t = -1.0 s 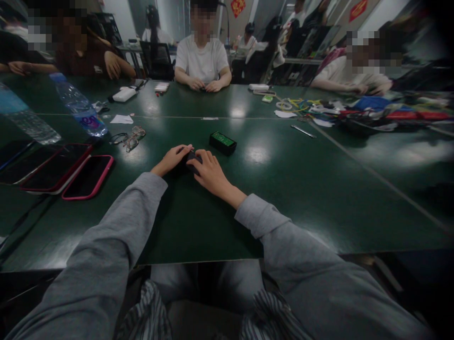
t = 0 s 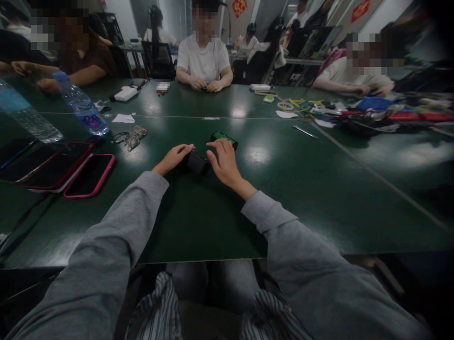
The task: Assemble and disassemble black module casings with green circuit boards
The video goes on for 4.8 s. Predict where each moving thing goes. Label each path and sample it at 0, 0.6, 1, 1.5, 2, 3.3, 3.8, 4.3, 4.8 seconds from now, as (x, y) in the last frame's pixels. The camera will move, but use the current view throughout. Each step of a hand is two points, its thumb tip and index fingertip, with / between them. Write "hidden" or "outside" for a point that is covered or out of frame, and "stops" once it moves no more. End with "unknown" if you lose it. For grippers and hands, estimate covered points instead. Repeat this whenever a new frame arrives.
black module casing: (226, 141) (224, 144) (223, 144) (223, 144) (223, 147) (213, 162) (213, 160) stops
green circuit board with small screen: (223, 136) (225, 139) (224, 139) (224, 140) (224, 142) (215, 156) (215, 155) (214, 155) (211, 153)
right hand: (210, 153)/(207, 146) (231, 151)/(236, 138) (230, 153)/(233, 141) (229, 153)/(230, 143) (228, 152)/(230, 149) (222, 153)/(229, 162) (222, 154)/(218, 151) (220, 155)/(219, 158) (216, 158)/(213, 154)

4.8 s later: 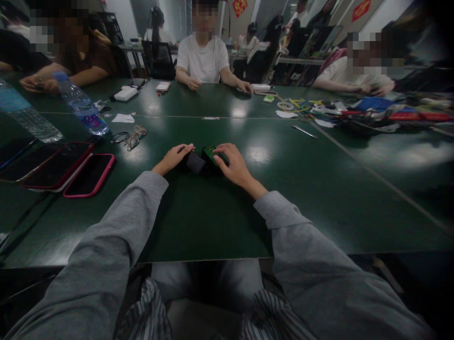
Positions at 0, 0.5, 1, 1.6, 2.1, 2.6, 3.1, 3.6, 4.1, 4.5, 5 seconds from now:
right hand: (216, 158)/(213, 153) (213, 167)/(206, 156) stops

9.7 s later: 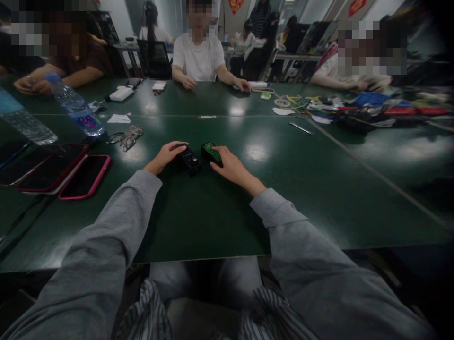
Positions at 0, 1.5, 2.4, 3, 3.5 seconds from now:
black module casing: (189, 161) (189, 159) (190, 159) (195, 158) (215, 144)
black module casing: (210, 156) (234, 178) (374, 171) (380, 184) (380, 184)
green circuit board with small screen: (212, 151) (237, 173) (378, 167) (387, 178) (387, 178)
right hand: (212, 164)/(211, 149) (238, 186)/(232, 166) (341, 175)/(342, 153) (194, 168)/(195, 150) (215, 153)/(219, 137)

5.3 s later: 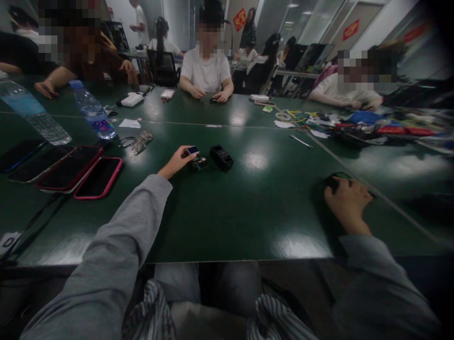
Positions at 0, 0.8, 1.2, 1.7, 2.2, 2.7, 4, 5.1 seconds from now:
black module casing: hidden (195, 183) (193, 186) (202, 179) (197, 176) (198, 179) (215, 161) (214, 165)
left hand: (195, 156)/(193, 148) (195, 155)/(193, 148) (196, 156)/(193, 148) (193, 153)/(190, 146) (186, 150)/(183, 142) (188, 150)/(186, 143) stops

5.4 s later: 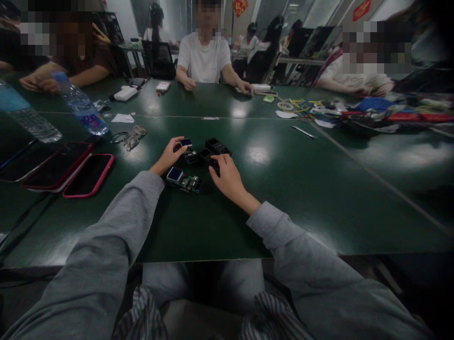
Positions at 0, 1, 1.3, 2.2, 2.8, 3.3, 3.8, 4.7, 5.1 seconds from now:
black module casing: (219, 147) (215, 147) (215, 147) (219, 150) (222, 150) (223, 149) (226, 150) (319, 163) (370, 169)
right hand: (212, 168)/(210, 158) (220, 156)/(217, 150) (223, 154)/(219, 150) (224, 160)/(222, 152) (231, 151)/(230, 147) (234, 147)/(231, 150) (224, 155)/(232, 146) unknown

